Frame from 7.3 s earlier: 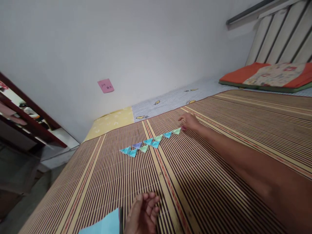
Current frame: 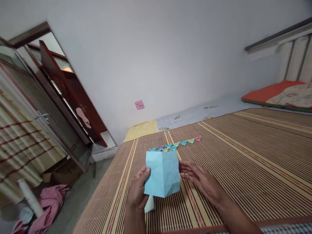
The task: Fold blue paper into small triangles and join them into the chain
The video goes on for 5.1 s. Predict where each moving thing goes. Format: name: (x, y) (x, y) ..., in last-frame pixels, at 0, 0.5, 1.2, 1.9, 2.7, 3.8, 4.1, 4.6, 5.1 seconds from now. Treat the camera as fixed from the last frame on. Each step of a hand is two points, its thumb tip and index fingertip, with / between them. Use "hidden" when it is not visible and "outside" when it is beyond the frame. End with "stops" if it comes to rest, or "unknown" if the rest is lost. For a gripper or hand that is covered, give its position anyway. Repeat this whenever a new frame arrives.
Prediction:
light blue paper sheet: (162, 173) (173, 160) (164, 154) (161, 156) (164, 159) (168, 158) (166, 158) (168, 159) (169, 159)
left hand: (152, 168)/(152, 165) (165, 166)/(164, 168) (153, 162)/(150, 167) (163, 163)/(160, 161) (160, 161)/(160, 167) (170, 163)/(169, 169) (168, 163)/(167, 166) (163, 162)/(162, 164) (171, 163)/(171, 166)
right hand: (189, 161)/(178, 162) (180, 149)/(178, 149) (178, 151)/(177, 151) (171, 157)/(175, 159) (179, 151)/(178, 151) (178, 162)/(180, 165) (178, 159)/(176, 159) (178, 163)/(178, 164) (178, 163)/(178, 166)

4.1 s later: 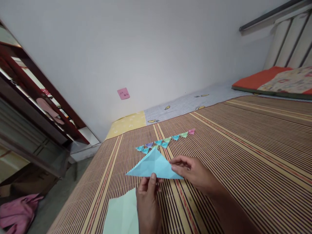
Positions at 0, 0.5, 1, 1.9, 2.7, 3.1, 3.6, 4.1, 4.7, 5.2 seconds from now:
light blue paper sheet: (155, 166) (157, 168) (159, 167) (156, 167) (158, 168) (167, 180) (175, 181) (166, 174) (170, 165) (162, 174)
left hand: (157, 173)/(157, 176) (151, 173)/(149, 174) (162, 174)/(162, 176) (147, 176)/(144, 175) (154, 174)/(150, 171) (160, 175)/(157, 173) (174, 182)/(173, 187) (160, 175)/(163, 184) (176, 182)/(156, 160) (151, 174)/(147, 168)
right hand: (171, 167)/(169, 166) (172, 173)/(171, 174) (171, 174)/(172, 177) (173, 172)/(174, 174) (174, 166)/(169, 163) (173, 163)/(171, 149) (172, 168)/(173, 166) (171, 165)/(167, 162) (171, 163)/(171, 162) (172, 164)/(170, 163)

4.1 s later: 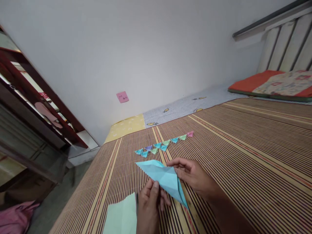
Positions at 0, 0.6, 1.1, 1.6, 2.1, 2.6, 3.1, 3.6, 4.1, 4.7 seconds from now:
light blue paper sheet: (165, 177) (169, 169) (161, 178) (163, 166) (161, 167) (155, 170) (154, 171) (157, 172) (166, 176) (163, 173)
left hand: (159, 179)/(162, 188) (175, 186)/(155, 164) (150, 178)/(146, 172) (143, 184)/(144, 174) (152, 184)/(146, 180) (149, 177)/(148, 180) (156, 177)/(150, 175) (153, 176)/(152, 185) (147, 177)/(146, 180) (149, 178)/(149, 183)
right hand: (170, 168)/(166, 166) (170, 166)/(170, 165) (170, 168)/(169, 166) (175, 159)/(173, 165) (176, 173)/(169, 169) (173, 167)/(177, 170) (169, 170)/(174, 173) (169, 170)/(170, 166) (172, 171)/(175, 174) (170, 176)/(173, 176)

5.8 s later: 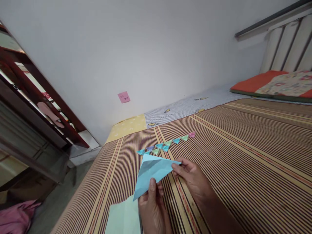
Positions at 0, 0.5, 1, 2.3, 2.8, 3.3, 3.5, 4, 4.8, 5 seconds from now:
light blue paper sheet: (153, 171) (161, 170) (170, 180) (175, 187) (156, 178) (154, 177) (155, 176) (159, 171) (163, 180) (164, 180)
left hand: (153, 179)/(154, 182) (141, 179)/(145, 182) (160, 181)/(158, 181) (163, 178)/(167, 174) (150, 179)/(147, 172) (150, 178)/(148, 168) (152, 178)/(150, 171) (164, 179)/(163, 175) (160, 177)/(158, 178) (162, 177)/(159, 172)
right hand: (170, 165)/(171, 166) (176, 168)/(176, 165) (173, 175)/(173, 174) (180, 175)/(184, 182) (174, 181)/(163, 179) (168, 185)/(167, 189) (169, 178)/(173, 182) (172, 175)/(174, 179) (175, 170)/(175, 170) (173, 170)/(176, 173)

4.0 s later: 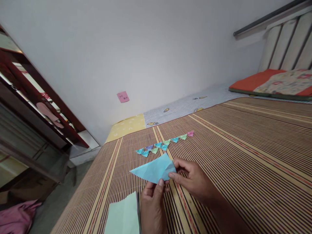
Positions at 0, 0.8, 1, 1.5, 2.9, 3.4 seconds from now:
light blue paper sheet: (157, 170) (161, 178) (162, 178) stops
left hand: (162, 177)/(161, 173) (158, 175)/(157, 176) (160, 175)/(157, 170) (159, 174)/(156, 168) (161, 175)/(160, 170) (162, 176)/(161, 170)
right hand: (169, 173)/(172, 177) (172, 168)/(172, 168) (170, 168)/(173, 171) (171, 167)/(173, 169) (172, 165)/(167, 161) (171, 164)/(175, 170)

